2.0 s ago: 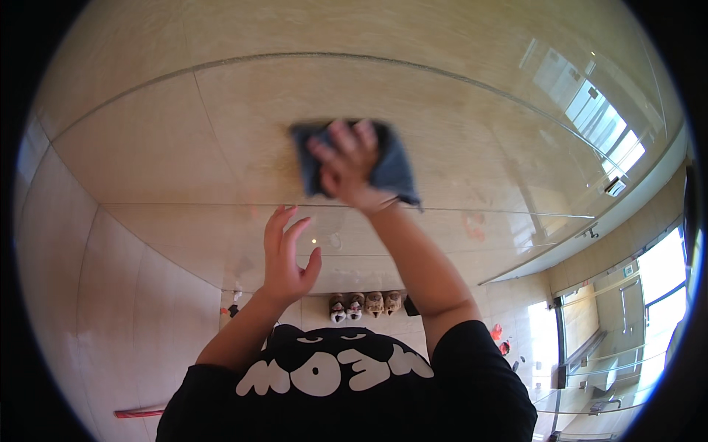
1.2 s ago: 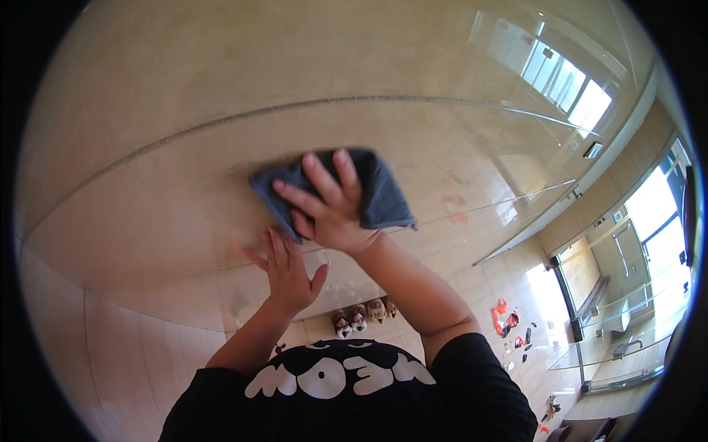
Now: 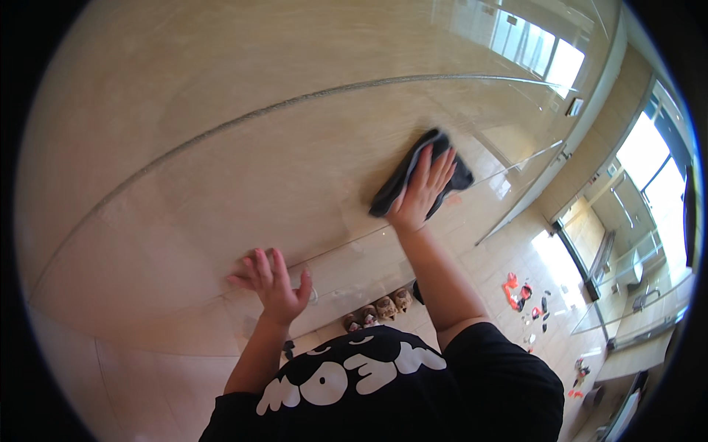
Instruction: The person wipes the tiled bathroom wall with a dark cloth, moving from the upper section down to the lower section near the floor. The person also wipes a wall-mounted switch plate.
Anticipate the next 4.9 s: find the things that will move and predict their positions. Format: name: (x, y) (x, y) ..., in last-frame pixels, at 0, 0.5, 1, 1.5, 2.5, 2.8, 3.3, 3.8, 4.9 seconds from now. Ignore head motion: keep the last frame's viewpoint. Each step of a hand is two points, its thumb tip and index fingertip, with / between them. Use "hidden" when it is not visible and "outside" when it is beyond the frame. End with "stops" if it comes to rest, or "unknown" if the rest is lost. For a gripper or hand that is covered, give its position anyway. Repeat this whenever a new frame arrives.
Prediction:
dark gray cleaning cloth: (424, 175) (381, 159) (408, 212) (485, 122) (487, 168) (469, 157) (482, 169) (508, 114) (513, 147)
left hand: (303, 272)/(271, 250) (353, 267)/(333, 243) (384, 230)/(353, 202) (382, 233)/(349, 204) (439, 195)/(442, 167) (438, 190)/(434, 164) (434, 183)/(435, 160) (435, 186)/(434, 163) (442, 183)/(444, 165)
right hand: (395, 182)/(421, 146) (346, 177)/(332, 146) (376, 227)/(378, 205) (459, 120)/(481, 85) (467, 168)/(484, 145) (441, 164)/(444, 141) (461, 174)/(470, 151) (484, 119)/(497, 88) (503, 137)/(522, 123)

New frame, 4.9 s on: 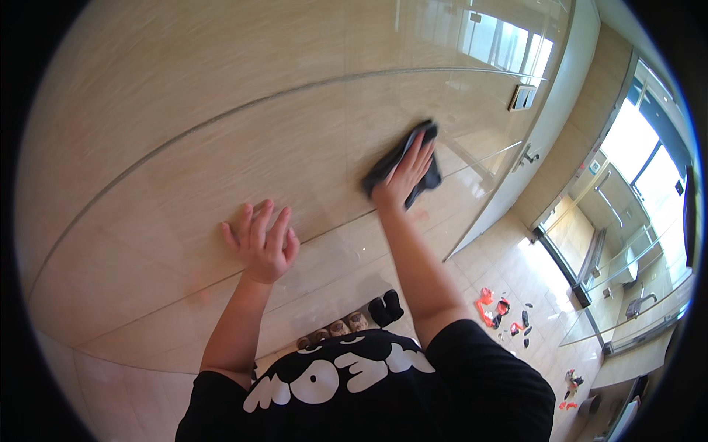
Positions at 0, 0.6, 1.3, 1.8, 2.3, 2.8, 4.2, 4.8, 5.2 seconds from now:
dark gray cleaning cloth: (407, 167) (433, 110) (417, 141) (421, 188) (478, 118) (422, 156) (495, 120) (475, 130) (482, 161)
left hand: (286, 230)/(283, 210) (368, 217)/(355, 197) (381, 197)/(348, 178) (381, 198)/(352, 179) (381, 199)/(357, 176) (376, 197)/(353, 177) (463, 178)/(461, 155) (481, 167)/(483, 144) (480, 159)/(473, 139)
right hand: (390, 157)/(421, 133) (405, 120)/(410, 85) (398, 154)/(391, 135) (398, 195)/(395, 178) (449, 114)/(465, 91) (394, 169)/(390, 145) (475, 123)/(484, 100) (461, 143)/(459, 126) (466, 168)/(466, 155)

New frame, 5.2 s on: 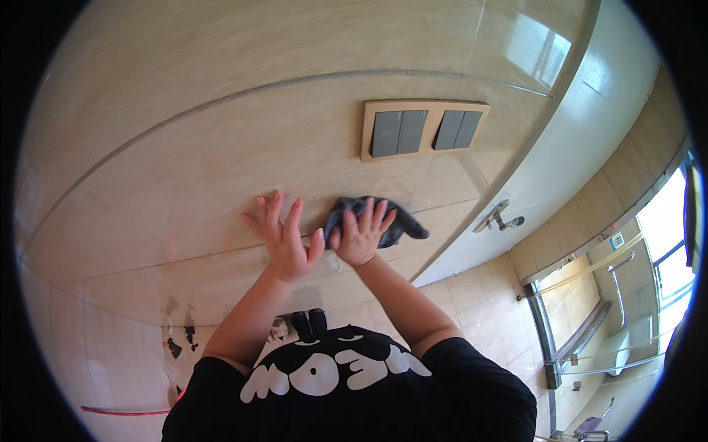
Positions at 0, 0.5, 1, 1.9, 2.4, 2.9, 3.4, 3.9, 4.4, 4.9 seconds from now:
dark gray cleaning cloth: (368, 221) (450, 192) (377, 204) (455, 189) (491, 174) (488, 146) (509, 118) (475, 107) (391, 106) (475, 126)
left hand: (317, 230)/(296, 201) (318, 222)/(296, 195) (318, 229)/(305, 196) (319, 224)/(307, 192) (379, 226)/(370, 197) (404, 210)/(389, 184) (404, 217)/(394, 187) (391, 239)/(403, 213) (380, 244)/(392, 222) (378, 248)/(389, 231)
right hand: (333, 227)/(339, 208) (424, 185)/(448, 165) (345, 199)/(366, 175) (450, 169)/(483, 166) (468, 164)/(498, 146) (456, 153)/(461, 124) (485, 119)/(488, 92) (452, 128)/(434, 103) (355, 169)/(332, 125) (444, 136)/(432, 122)

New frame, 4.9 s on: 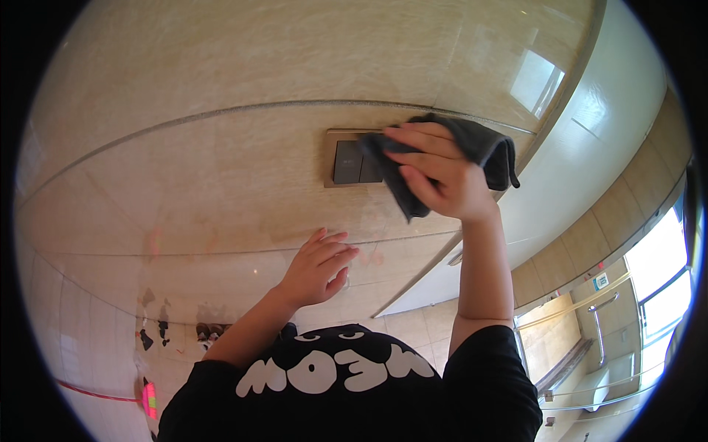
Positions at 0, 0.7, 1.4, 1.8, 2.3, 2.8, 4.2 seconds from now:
dark gray cleaning cloth: (440, 159) (417, 198) (398, 213) (421, 181) (450, 172) (434, 188) (360, 217)
left hand: (343, 269)/(355, 254) (358, 279)/(370, 267) (315, 279)/(322, 268) (327, 280)/(336, 268) (334, 281)/(344, 271) unknown
right hand: (408, 167)/(396, 152) (399, 214)/(442, 177) (370, 218)/(385, 185) (392, 192)/(393, 148) (421, 173)/(422, 134) (404, 195)/(410, 156) (335, 223)/(323, 196)

